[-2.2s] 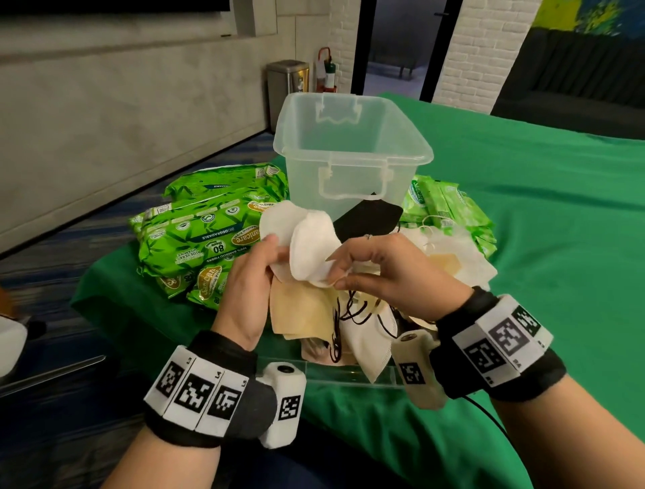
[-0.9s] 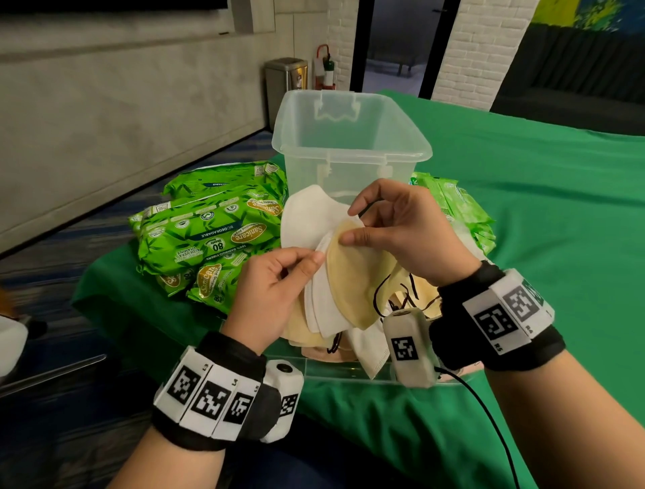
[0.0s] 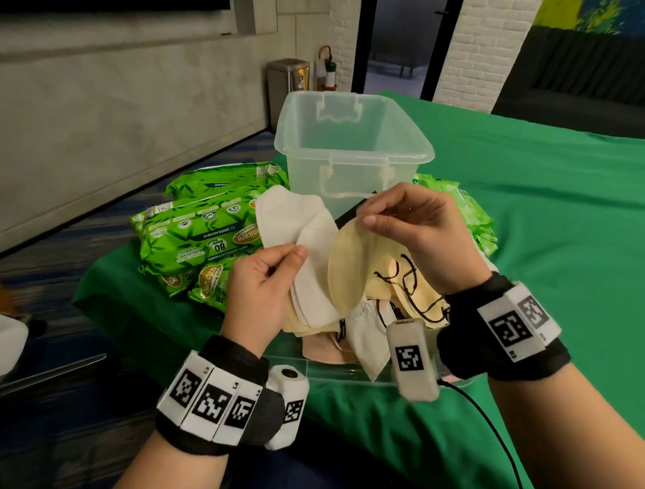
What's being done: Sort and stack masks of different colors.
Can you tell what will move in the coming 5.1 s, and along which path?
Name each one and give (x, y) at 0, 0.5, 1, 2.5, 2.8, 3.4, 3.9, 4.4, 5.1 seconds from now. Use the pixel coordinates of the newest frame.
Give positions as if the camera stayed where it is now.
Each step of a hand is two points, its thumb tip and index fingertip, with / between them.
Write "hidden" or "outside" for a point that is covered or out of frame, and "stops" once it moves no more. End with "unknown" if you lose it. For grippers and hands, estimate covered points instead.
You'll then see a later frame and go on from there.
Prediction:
stack of face masks: (300, 247) (314, 247) (319, 258) (357, 267) (359, 256) (347, 240) (339, 274) (324, 270) (317, 273)
yellow face mask: (361, 262) (336, 273) (336, 289) (360, 267) (363, 256) (349, 240) (346, 277) (324, 272) (318, 273)
left hand: (306, 249)/(310, 244) (309, 255)/(320, 242) (327, 263)/(330, 250) (330, 294)/(341, 268) (333, 290)/(341, 271) (333, 285)/(338, 258) (292, 252)/(307, 240) (313, 252)/(314, 235) (298, 257)/(306, 209)
right hand: (356, 227)/(363, 217) (339, 221)/(338, 198) (321, 232)/(327, 211) (339, 237)/(331, 202) (343, 224)/(347, 207) (345, 209)/(369, 206) (340, 248)/(365, 234) (312, 241)/(341, 234) (312, 231)/(314, 231)

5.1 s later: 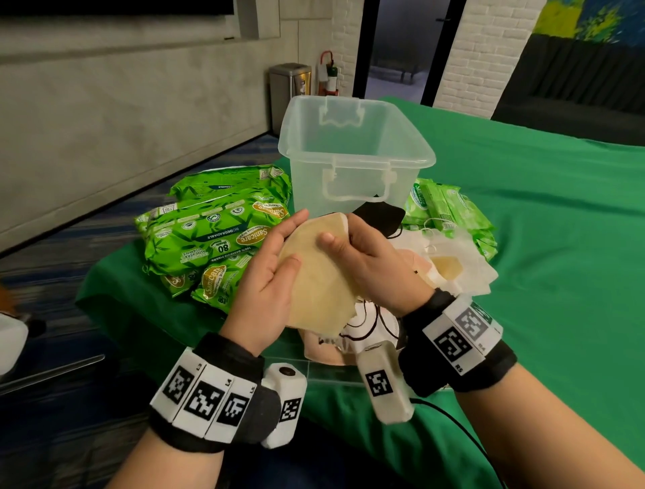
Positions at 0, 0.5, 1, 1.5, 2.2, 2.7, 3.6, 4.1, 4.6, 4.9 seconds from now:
stack of face masks: (321, 274) (303, 255) (305, 233) (321, 258) (324, 240) (324, 272) (321, 252) (320, 245) (316, 232) (321, 242)
black face mask: (380, 217) (380, 217) (380, 217) (380, 217) (380, 217) (380, 217) (380, 217) (372, 203) (406, 156) (355, 204)
white face mask: hidden hidden hidden hidden hidden hidden hidden (400, 229) (424, 209) (373, 273)
yellow face mask: (321, 274) (303, 255) (305, 233) (321, 258) (324, 240) (324, 272) (321, 252) (320, 245) (316, 232) (319, 247)
left hand: (302, 258)/(310, 211) (281, 244)/(291, 230) (295, 235)/(288, 209) (314, 258)/(318, 238) (292, 237)/(282, 203) (305, 271)/(297, 250) (304, 249)/(310, 232) (305, 241)/(311, 224) (309, 238)/(313, 209) (362, 260)/(340, 220)
right hand: (316, 233)/(317, 233) (339, 287)/(340, 247) (356, 273)/(356, 240) (362, 276)/(349, 237) (334, 250)/(333, 218) (336, 266)/(330, 258) (385, 223)/(407, 219) (387, 206)/(395, 208) (416, 171)/(425, 174) (337, 237)/(347, 232)

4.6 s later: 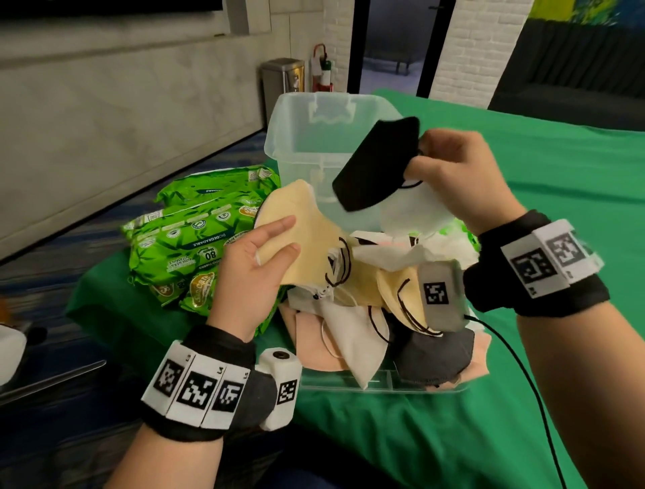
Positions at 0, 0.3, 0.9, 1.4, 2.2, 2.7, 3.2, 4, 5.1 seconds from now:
stack of face masks: (302, 237) (307, 247) (309, 278) (307, 283) (310, 283) (321, 284) (321, 301) (309, 256) (321, 252)
black face mask: (378, 163) (328, 216) (306, 229) (311, 242) (325, 251) (295, 225) (302, 242) hidden hidden
white face mask: (413, 210) (362, 277) (372, 237) (379, 251) (375, 170) (336, 252) (351, 270) (369, 227) (321, 252)
yellow face mask: (302, 237) (305, 252) (307, 283) (305, 296) (305, 298) (312, 304) (317, 319) (309, 256) hidden
left hand: (296, 243)/(298, 213) (349, 265)/(326, 223) (307, 236)/(308, 228) (314, 251)/(292, 189) (299, 220)/(318, 237) (320, 249)/(326, 253) (341, 274)/(342, 261) (307, 246)/(309, 228) (307, 254)/(328, 235)
right hand: (403, 170)/(413, 173) (323, 242)/(335, 236) (363, 232)/(360, 206) (370, 214)/(365, 220) (380, 153)/(402, 157) (323, 229)/(316, 205) (325, 249)/(338, 235) (377, 186)/(389, 189) (322, 257)/(312, 224)

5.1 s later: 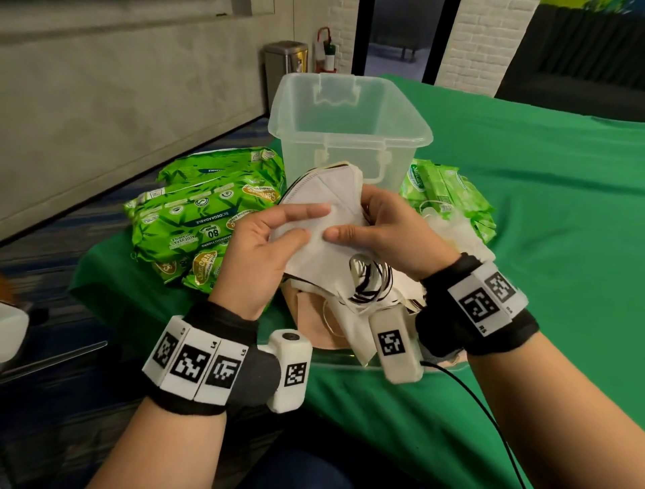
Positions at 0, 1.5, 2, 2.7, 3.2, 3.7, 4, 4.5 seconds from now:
stack of face masks: (324, 230) (297, 247) (315, 244) (322, 237) (313, 241) (312, 231) (308, 226) (300, 229)
white face mask: (324, 230) (297, 247) (318, 244) hidden hidden hidden hidden hidden
yellow face mask: hidden (389, 236) (378, 221) (328, 234) (319, 261) (321, 265) (312, 256) (305, 228)
white face mask: hidden (401, 199) (399, 152) (380, 186) (351, 212) (342, 218) (335, 213) (370, 215)
left hand: (311, 231)/(332, 211) (284, 243)/(293, 226) (312, 203)/(330, 213) (326, 227)/(324, 211) (307, 224)/(307, 202) (316, 221)/(317, 206) (316, 219)/(323, 202) (298, 221)/(299, 198)
right hand: (325, 235)/(316, 202) (407, 213)/(401, 209) (384, 188)/(381, 174) (361, 195)/(358, 179) (358, 220)/(364, 181) (341, 223)/(357, 163) (329, 258)/(323, 223) (376, 198)/(386, 203)

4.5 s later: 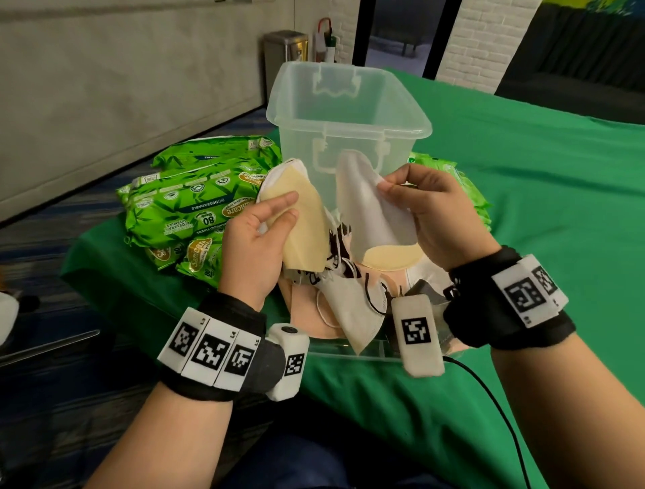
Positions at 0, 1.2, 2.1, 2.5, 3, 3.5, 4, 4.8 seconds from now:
stack of face masks: (297, 217) (297, 213) (301, 193) (296, 198) (310, 217) (310, 229) (314, 222) (308, 236)
yellow face mask: (302, 217) (302, 213) (313, 190) (318, 179) (355, 161) (338, 228) (334, 219) (311, 239)
white face mask: (368, 205) (341, 258) (322, 241) (335, 220) (358, 237) hidden hidden hidden
left hand: (295, 209)/(297, 186) (303, 220)/(296, 177) (308, 215)/(305, 208) (314, 221)/(303, 193) (317, 205)/(320, 189) (317, 219)/(316, 201) (294, 213)/(289, 173) (299, 218)/(293, 195)
right hand: (374, 188)/(384, 193) (349, 211)/(341, 203) (327, 205)/(342, 197) (354, 184)/(376, 191) (337, 184)/(352, 193) (333, 197)/(346, 177) (347, 183)/(367, 181) (317, 203)/(326, 186)

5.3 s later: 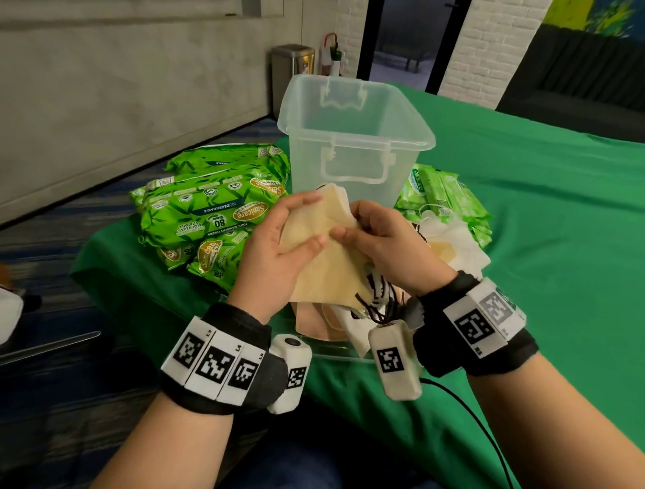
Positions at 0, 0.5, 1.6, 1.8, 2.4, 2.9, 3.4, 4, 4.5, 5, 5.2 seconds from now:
stack of face masks: (324, 250) (317, 232) (312, 238) (318, 239) (336, 254) (324, 246) (315, 242) (314, 245) (319, 246) (326, 249) (325, 249)
yellow face mask: (324, 250) (317, 232) (312, 238) (318, 239) hidden hidden hidden hidden hidden hidden hidden
yellow face mask: hidden (404, 254) (414, 166) (399, 131) (342, 186) (406, 152) (408, 193) (398, 176) (353, 209) (332, 232) (336, 222)
yellow face mask: hidden hidden hidden hidden (351, 237) (341, 222) (337, 223) (326, 228) (319, 231) hidden hidden
white face mask: hidden hidden (440, 221) (413, 213) (409, 341) stops
left hand: (327, 234)/(321, 198) (294, 214)/(308, 202) (298, 223)/(310, 211) (327, 216)/(325, 210) (351, 213)/(341, 223) (320, 220)/(301, 205) (311, 201)/(313, 185) (322, 233)/(313, 209) (339, 195)/(349, 207) (331, 220)/(331, 213) (329, 221)/(330, 210)
right hand: (329, 229)/(329, 224) (399, 226)/(398, 209) (442, 165)/(444, 160) (427, 150)/(442, 146) (368, 206)/(384, 200) (428, 173)/(443, 172) (402, 170)/(413, 170) (403, 134)/(404, 141) (352, 152)/(351, 206) (333, 206)/(325, 220) (365, 192)/(352, 167)

